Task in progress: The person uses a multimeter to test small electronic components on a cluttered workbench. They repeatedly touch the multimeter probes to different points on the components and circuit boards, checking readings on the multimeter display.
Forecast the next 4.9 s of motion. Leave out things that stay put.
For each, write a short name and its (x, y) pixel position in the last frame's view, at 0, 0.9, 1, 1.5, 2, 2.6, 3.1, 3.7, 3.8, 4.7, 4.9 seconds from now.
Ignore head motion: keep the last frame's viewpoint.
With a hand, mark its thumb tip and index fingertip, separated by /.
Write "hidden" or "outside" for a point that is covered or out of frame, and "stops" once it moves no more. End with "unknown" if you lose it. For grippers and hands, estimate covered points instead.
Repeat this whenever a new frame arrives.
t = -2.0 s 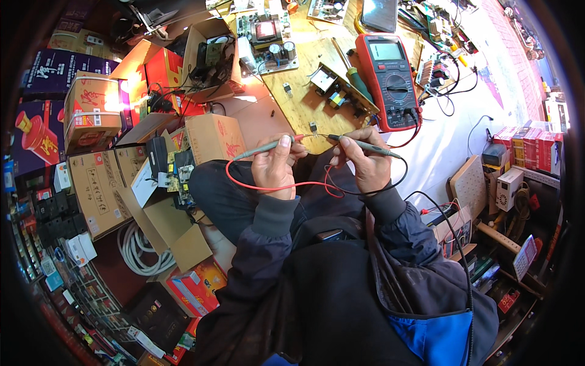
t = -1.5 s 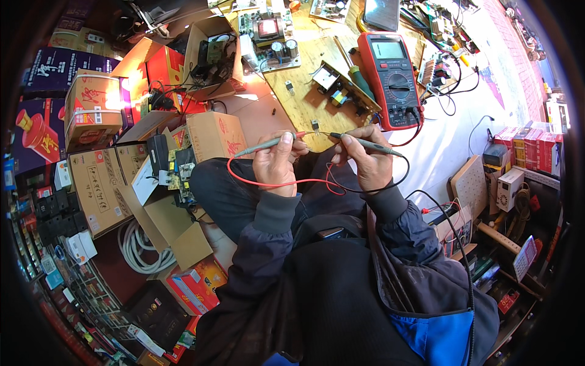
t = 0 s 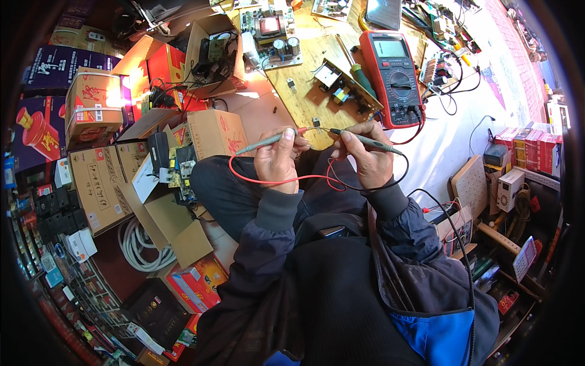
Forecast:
black-tipped multimeter probe: (364, 140) (363, 140) (363, 140) (362, 141) (361, 142) (357, 149) (356, 150) (361, 149) stops
right hand: (347, 134)/(349, 136) (348, 134)/(348, 135) (347, 134)/(347, 135) (345, 136)/(347, 137) (344, 137)/(347, 137) (339, 143)/(343, 140) (338, 144)/(343, 140) (342, 144)/(345, 140) (342, 143)/(345, 138) (347, 141)/(349, 139) (347, 142)/(349, 139)

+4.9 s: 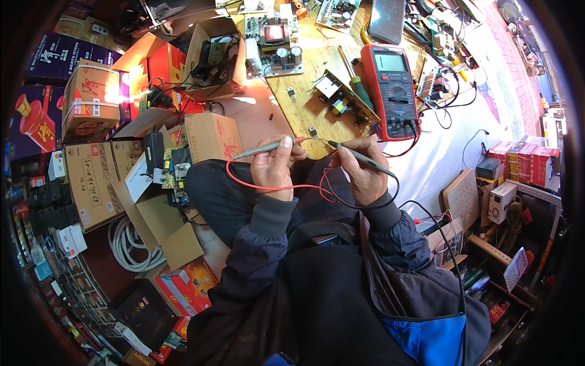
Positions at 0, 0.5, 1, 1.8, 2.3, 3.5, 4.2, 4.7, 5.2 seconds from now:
red-tipped multimeter probe: (271, 147) (270, 147) (269, 147) (270, 149) (270, 148) (276, 162) (288, 196) (315, 195) (305, 199)
black-tipped multimeter probe: (360, 157) (360, 156) (361, 154) (361, 155) (361, 154) (370, 158) (380, 188) (339, 201) (321, 200)
left hand: (285, 140)/(286, 137) (284, 139)/(286, 137) (284, 139)/(286, 137) (285, 141)/(287, 138) (286, 141)/(287, 138) (293, 152)/(295, 146) (299, 190)/(296, 164) (305, 212)/(312, 167) (326, 213)/(312, 171)
right hand: (343, 152)/(345, 150) (342, 149)/(345, 149) (344, 149)/(346, 148) (344, 150)/(345, 149) (344, 149)/(346, 149) (353, 150)/(354, 149) (357, 177)/(358, 161) (334, 209)/(327, 176) (330, 218)/(321, 179)

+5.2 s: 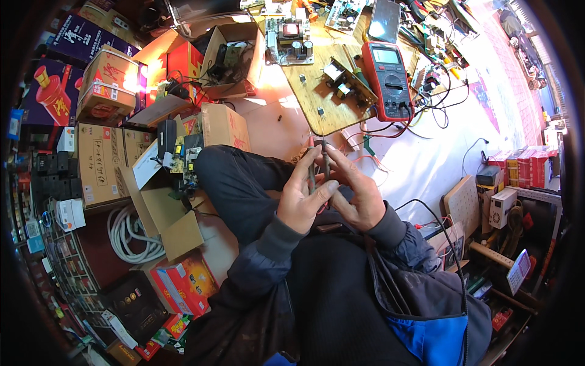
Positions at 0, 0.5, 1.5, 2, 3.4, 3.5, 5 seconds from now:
red-tipped multimeter probe: (312, 172) (324, 165) (359, 148) (370, 147) (365, 135) stops
black-tipped multimeter probe: (326, 172) (316, 174) (305, 170) (295, 167) (284, 137) stops
left hand: (331, 184)/(319, 148) (322, 174)/(333, 173) (310, 164)/(322, 172) (289, 158)/(298, 138) (297, 133)/(296, 126) stops
right hand: (335, 191)/(327, 148) (328, 184)/(326, 169) (357, 159)/(357, 145) (380, 159)/(366, 132) (350, 130)/(352, 130) (350, 130)/(351, 130) (353, 126)/(352, 130)

